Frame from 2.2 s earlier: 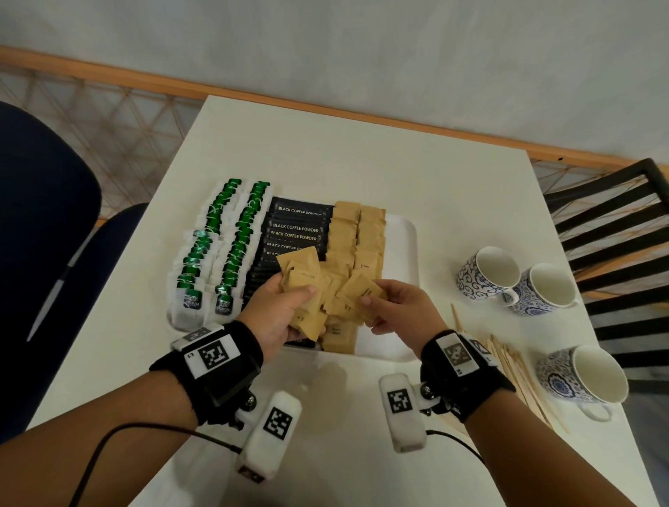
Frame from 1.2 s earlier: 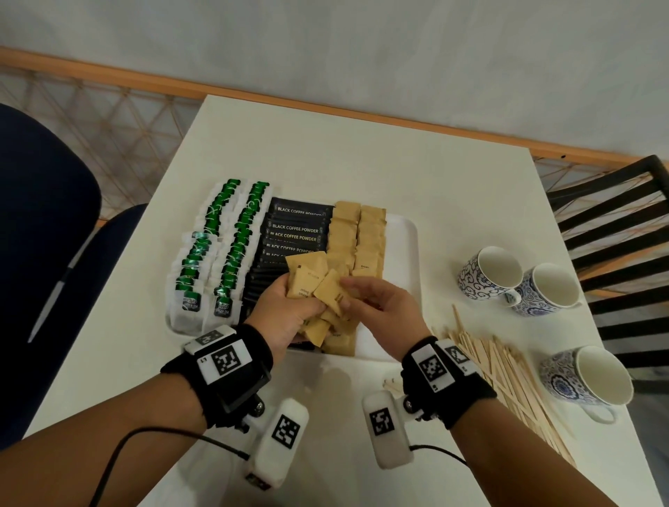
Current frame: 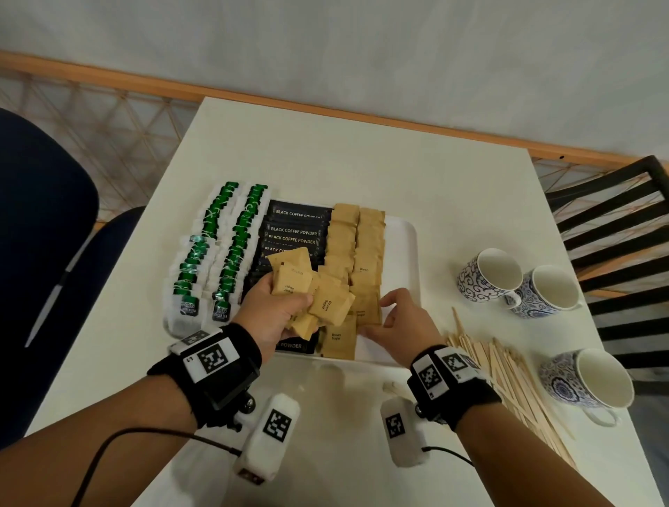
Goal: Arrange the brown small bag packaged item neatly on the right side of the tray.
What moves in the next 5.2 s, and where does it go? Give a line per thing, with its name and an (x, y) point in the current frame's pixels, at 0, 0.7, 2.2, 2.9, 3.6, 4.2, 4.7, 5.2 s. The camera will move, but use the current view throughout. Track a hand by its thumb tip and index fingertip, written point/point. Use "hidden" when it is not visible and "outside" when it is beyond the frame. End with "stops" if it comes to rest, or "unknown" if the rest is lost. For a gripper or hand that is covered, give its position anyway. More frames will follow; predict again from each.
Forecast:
bunch of brown sugar packets: (307, 293) (308, 298) (318, 304) (315, 298) (302, 292) (315, 297) (316, 305) (327, 309)
brown sugar packet: (331, 302) (349, 315) (368, 324) hidden hidden hidden hidden hidden
brown sugar packet: hidden hidden (345, 303) (365, 303) (373, 336) (376, 333) (376, 333) hidden
brown sugar packet: hidden hidden hidden hidden hidden (341, 309) (361, 298) (357, 333)
left hand: (311, 298)/(304, 275) (325, 304)/(316, 282) (327, 299)/(330, 285) (323, 295)/(325, 282) (309, 286)/(311, 272) (323, 291)/(324, 278) (326, 302)/(328, 290) (339, 307)/(341, 291)
right hand: (357, 326)/(381, 305) (360, 317)/(355, 310) (362, 290)/(363, 284) (386, 321)/(362, 301) (373, 325)/(374, 318) (370, 292)/(377, 287) (372, 300)/(370, 291) (365, 326)/(347, 314)

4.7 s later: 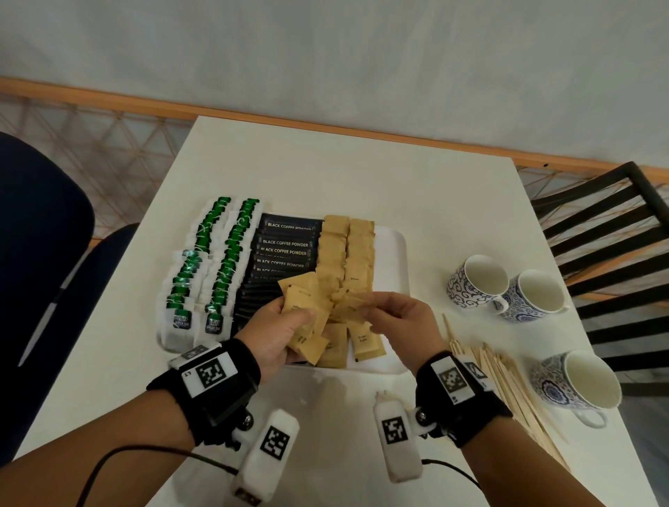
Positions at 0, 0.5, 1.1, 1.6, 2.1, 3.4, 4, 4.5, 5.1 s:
bunch of brown sugar packets: (306, 315) (317, 319) (301, 305) (306, 308) (316, 321) (309, 318) (305, 313) (302, 312) (326, 331)
brown sugar packet: (350, 306) (346, 341) (375, 347) (361, 335) hidden hidden hidden hidden hidden
brown sugar packet: hidden hidden hidden hidden (335, 322) (351, 345) (367, 347) (362, 333) (370, 351)
left hand: (316, 312)/(319, 300) (329, 316)/(331, 301) (311, 300)/(312, 286) (301, 296)/(315, 290) (340, 324)/(332, 304) (317, 310)/(320, 301) (301, 301)/(312, 295) (296, 299)/(307, 294) (331, 318)/(332, 308)
right hand: (361, 309)/(358, 300) (354, 334)/(336, 323) (375, 343)/(362, 334) (354, 332)/(356, 314) (339, 306)/(339, 310) (347, 338)/(339, 307) (375, 352)/(377, 336) (360, 330)/(361, 319) (347, 291)/(338, 295)

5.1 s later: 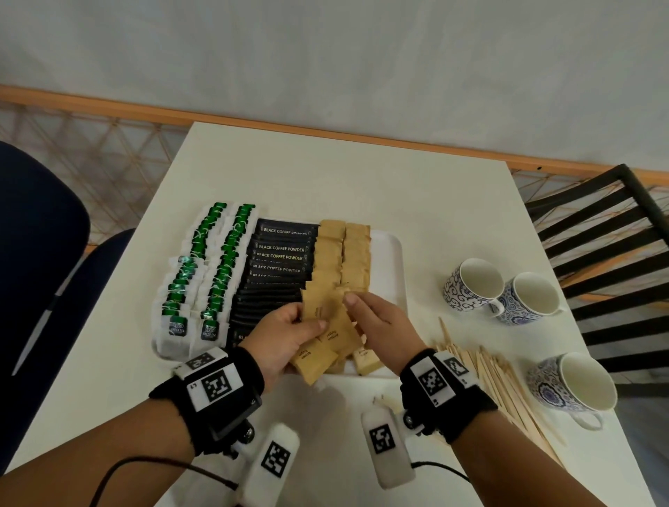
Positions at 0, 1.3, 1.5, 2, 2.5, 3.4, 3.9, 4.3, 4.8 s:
bunch of brown sugar packets: (322, 337) (311, 359) (302, 345) (292, 332) (320, 342) (328, 350) (304, 367) (304, 372) (273, 320)
brown sugar packet: (332, 308) (343, 324) (370, 328) (361, 346) (361, 352) (359, 361) (359, 361) hidden hidden
brown sugar packet: hidden hidden hidden hidden hidden (347, 321) (331, 333) (325, 351) (346, 331)
left hand: (328, 323)/(329, 313) (326, 313)/(334, 336) (307, 315)/(320, 316) (290, 308)/(307, 301) (317, 327)/(322, 300) (324, 332)/(342, 296) (311, 310)/(326, 342) (326, 357)/(324, 357) (267, 327)/(279, 299)
right hand: (343, 296)/(334, 300) (350, 332)/(339, 320) (376, 326)/(374, 321) (361, 348)/(361, 333) (364, 349)/(371, 310) (365, 309)/(357, 305) (336, 340)/(337, 329) (321, 354)/(316, 321) (349, 332)/(334, 313)

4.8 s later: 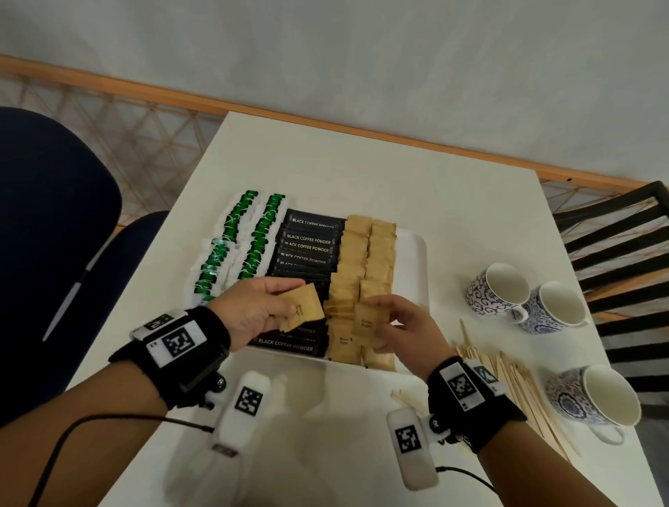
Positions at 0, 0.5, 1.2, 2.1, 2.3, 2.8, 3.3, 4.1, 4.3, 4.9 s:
bunch of brown sugar packets: (301, 306) (291, 291) (292, 284) (326, 303) (353, 311) (377, 331) (404, 350) (380, 348) stops
brown sugar packet: (371, 323) (342, 349) (357, 323) hidden hidden hidden hidden hidden hidden hidden
left hand: (295, 313)/(307, 286) (288, 288)/(289, 271) (288, 280)/(294, 271) (316, 301)/(322, 286) (343, 309)/(346, 295) (378, 315)/(379, 310) (392, 350)/(387, 324) (364, 317)/(378, 301) (366, 322)/(379, 306) (357, 328)/(367, 292)
right hand: (374, 324)/(361, 304) (350, 340)/(334, 326) (368, 317)/(364, 310) (360, 309)/(352, 295) (379, 307)/(364, 286) (375, 329)/(381, 310) (414, 347)/(408, 342) (386, 337)/(390, 309) (385, 342)/(390, 310) (382, 336)/(393, 304)

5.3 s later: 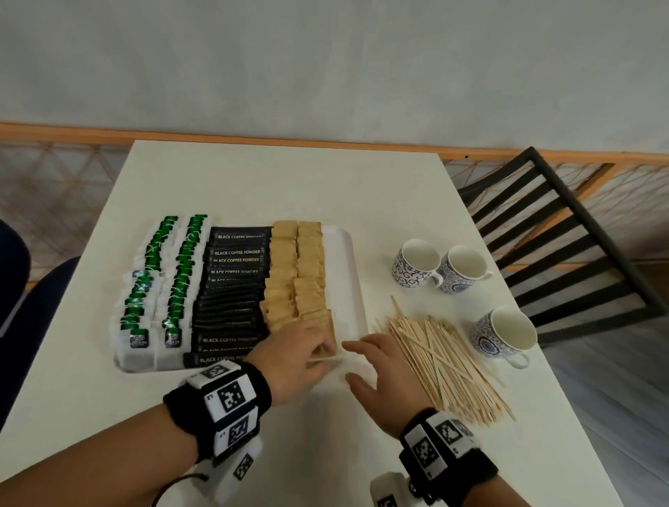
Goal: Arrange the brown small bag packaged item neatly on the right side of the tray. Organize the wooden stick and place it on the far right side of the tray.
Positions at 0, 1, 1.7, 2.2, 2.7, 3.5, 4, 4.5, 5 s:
bundle of wooden stir sticks: (444, 364) (430, 360) (429, 404) (372, 425) (277, 437) (305, 422) (309, 418) (281, 406) (180, 351)
pile of wooden stir sticks: (460, 387) (441, 375) (431, 410) (379, 424) (300, 432) (311, 443) (288, 443) stops
left hand: (337, 360)/(340, 350) (363, 422)/(377, 361) (384, 467)/(403, 427) (325, 466)/(338, 461) (272, 501)/(261, 428) (301, 429)/(302, 393) (304, 423)/(302, 391) (277, 409)/(281, 392) (212, 378)/(214, 357)
right hand: (346, 375)/(341, 343) (397, 396)/(443, 332) (412, 441)/(420, 376) (364, 470)/(371, 399) (291, 483)/(294, 399) (311, 435)/(302, 391) (315, 425)/(304, 392) (278, 426)/(282, 372) (192, 318)/(186, 280)

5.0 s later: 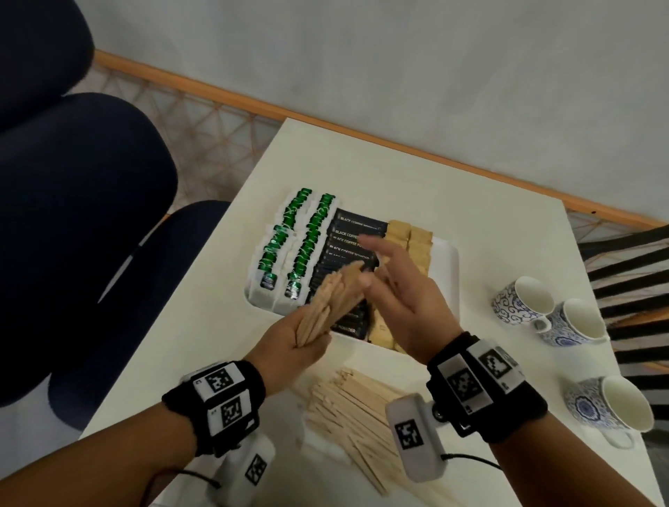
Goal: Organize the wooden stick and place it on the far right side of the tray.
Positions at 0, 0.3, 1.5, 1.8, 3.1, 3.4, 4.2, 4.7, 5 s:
bundle of wooden stir sticks: (332, 300) (326, 291) (301, 330) (302, 350) (333, 304) (410, 270) (445, 262) (446, 271) (445, 271)
left hand: (331, 333)/(335, 317) (335, 318)/(343, 298) (307, 343)/(314, 317) (295, 349)/(312, 281) (362, 269)/(335, 281) (426, 217)/(421, 224) (445, 262)/(449, 276) (440, 252)/(449, 259) (445, 227)/(454, 226)
right hand: (361, 276)/(358, 244) (340, 290)/(329, 280) (289, 313)/(282, 301) (297, 350)/(301, 341) (300, 316)/(304, 293) (394, 301)/(400, 292) (437, 275)/(446, 286) (463, 294)/(447, 288) (441, 320)/(419, 310)

